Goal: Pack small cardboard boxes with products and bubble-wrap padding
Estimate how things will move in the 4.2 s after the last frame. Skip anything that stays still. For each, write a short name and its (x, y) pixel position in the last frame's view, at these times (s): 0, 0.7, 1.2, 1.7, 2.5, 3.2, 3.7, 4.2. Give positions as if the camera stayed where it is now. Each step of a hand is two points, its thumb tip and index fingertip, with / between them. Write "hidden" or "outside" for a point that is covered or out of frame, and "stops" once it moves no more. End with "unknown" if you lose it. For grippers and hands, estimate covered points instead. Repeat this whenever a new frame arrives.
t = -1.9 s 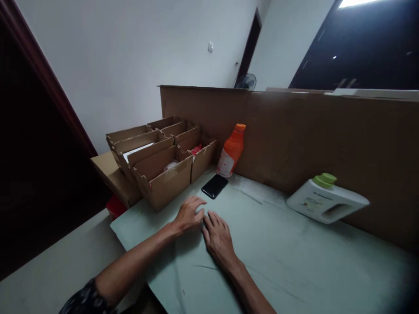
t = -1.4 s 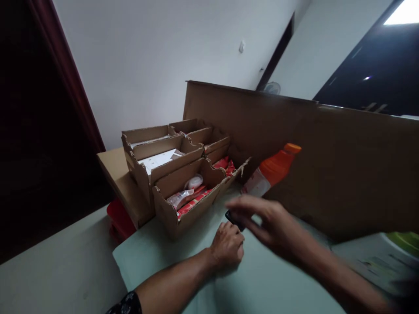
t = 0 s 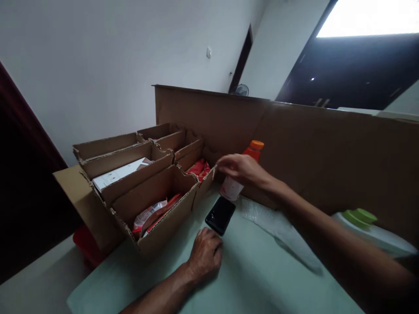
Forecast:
folded bubble-wrap piece: hidden (270, 185) hidden hidden hidden (269, 223) (255, 219) (255, 219)
left hand: (217, 248)/(224, 249) (218, 247)/(224, 243) (219, 247)/(224, 242) (219, 247)/(224, 241) (216, 246)/(223, 244) (216, 246)/(224, 244) (218, 246)/(224, 241) (221, 246)/(225, 240)
right hand: (223, 169)/(218, 170) (272, 168)/(282, 176) unknown

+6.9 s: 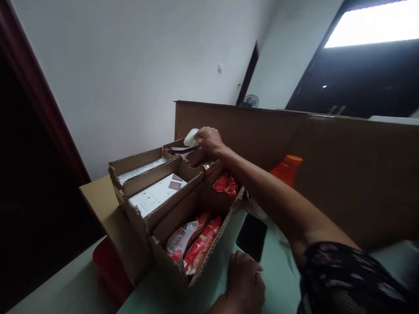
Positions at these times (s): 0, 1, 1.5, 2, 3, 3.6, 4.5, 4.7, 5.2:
long bubble-wrap pouch: (141, 169) (141, 169) (138, 170) (142, 156) (321, 251) (346, 263) stops
small bubble-wrap piece: (191, 138) (311, 233) hidden hidden (339, 244) stops
right hand: (198, 140)/(196, 139) (296, 222)/(305, 226) (147, 157)/(149, 152) (161, 145)/(163, 141) (321, 258)/(319, 248) outside outside/(361, 302) outside/(354, 291) (224, 220)/(225, 206)

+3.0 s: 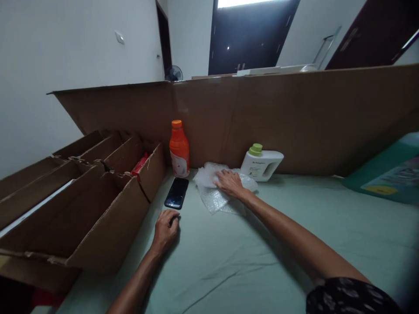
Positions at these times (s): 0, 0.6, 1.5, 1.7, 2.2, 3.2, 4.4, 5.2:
cardboard box with red and clear snack packets: (85, 222) (85, 222) (85, 222) (85, 222) (90, 224) (218, 287) (247, 237) (239, 235)
long bubble-wrap pouch: (213, 177) (220, 177) (220, 177) (220, 177) (220, 177) (220, 177) (220, 176) outside
left hand: (175, 218)/(181, 216) (119, 270)/(95, 256) (108, 271)/(34, 276) (109, 272)/(41, 276) (102, 251)/(61, 252) (200, 308)/(182, 264) (210, 259)/(201, 229) (206, 261)/(199, 244)
right hand: (215, 181)/(216, 175) (236, 271)/(228, 254) (239, 197)/(231, 194) (237, 194)/(227, 190) (138, 192)/(139, 180) (269, 289)/(260, 261) (233, 182)/(227, 179) (338, 245)/(329, 234)

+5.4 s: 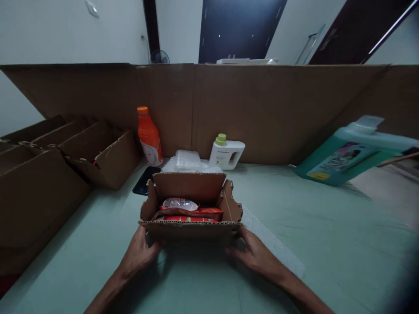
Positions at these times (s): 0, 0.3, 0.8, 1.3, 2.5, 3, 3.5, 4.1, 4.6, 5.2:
cardboard box with red and clear snack packets: (190, 212) (197, 188) (198, 190) (198, 190) (198, 190) (182, 198) (196, 186) stops
long bubble-wrap pouch: (272, 242) (272, 242) (256, 244) (194, 259) (190, 258) (191, 261) (191, 257) (195, 266) (190, 289) (190, 264)
left hand: (162, 233)/(159, 218) (175, 213)/(170, 196) (161, 253)/(160, 230) (161, 232)/(153, 207) (170, 265)/(179, 256) (152, 215)/(150, 197) (163, 247)/(170, 233) (157, 261)/(159, 258) (169, 257)/(181, 237) (175, 291)/(183, 268)
right hand: (231, 240)/(225, 222) (225, 215)/(221, 204) (263, 262)/(251, 254) (230, 241)/(226, 226) (208, 272)/(198, 258) (209, 236)/(210, 218) (214, 252)/(208, 239) (223, 262)/(223, 259) outside (207, 313)/(203, 281)

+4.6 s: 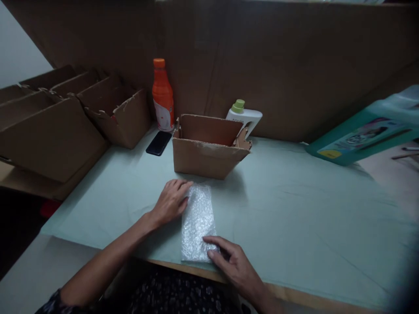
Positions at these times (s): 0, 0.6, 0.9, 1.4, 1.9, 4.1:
long bubble-wrap pouch: (198, 222) (199, 208) (199, 202) (196, 209) (192, 221) (222, 142)
left hand: (182, 201)/(192, 188) (186, 223)/(193, 210) (187, 220)/(192, 203) (187, 209)/(191, 197) (187, 224)/(180, 195) (179, 154)/(174, 127)
right hand: (208, 249)/(200, 239) (212, 236)/(211, 216) (203, 229)/(194, 220) (203, 226)/(197, 214) (199, 228)/(195, 220) (243, 135)/(239, 133)

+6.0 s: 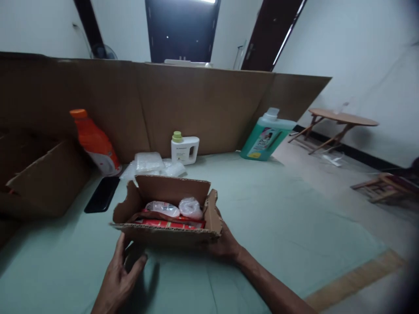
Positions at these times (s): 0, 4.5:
cardboard box with red and clear snack packets: (169, 214) (250, 163)
cardboard box with red snack packets: (43, 179) (177, 200)
left hand: (143, 250)/(127, 224) (133, 236)/(133, 235)
right hand: (198, 247)/(207, 200) (198, 170)/(194, 168)

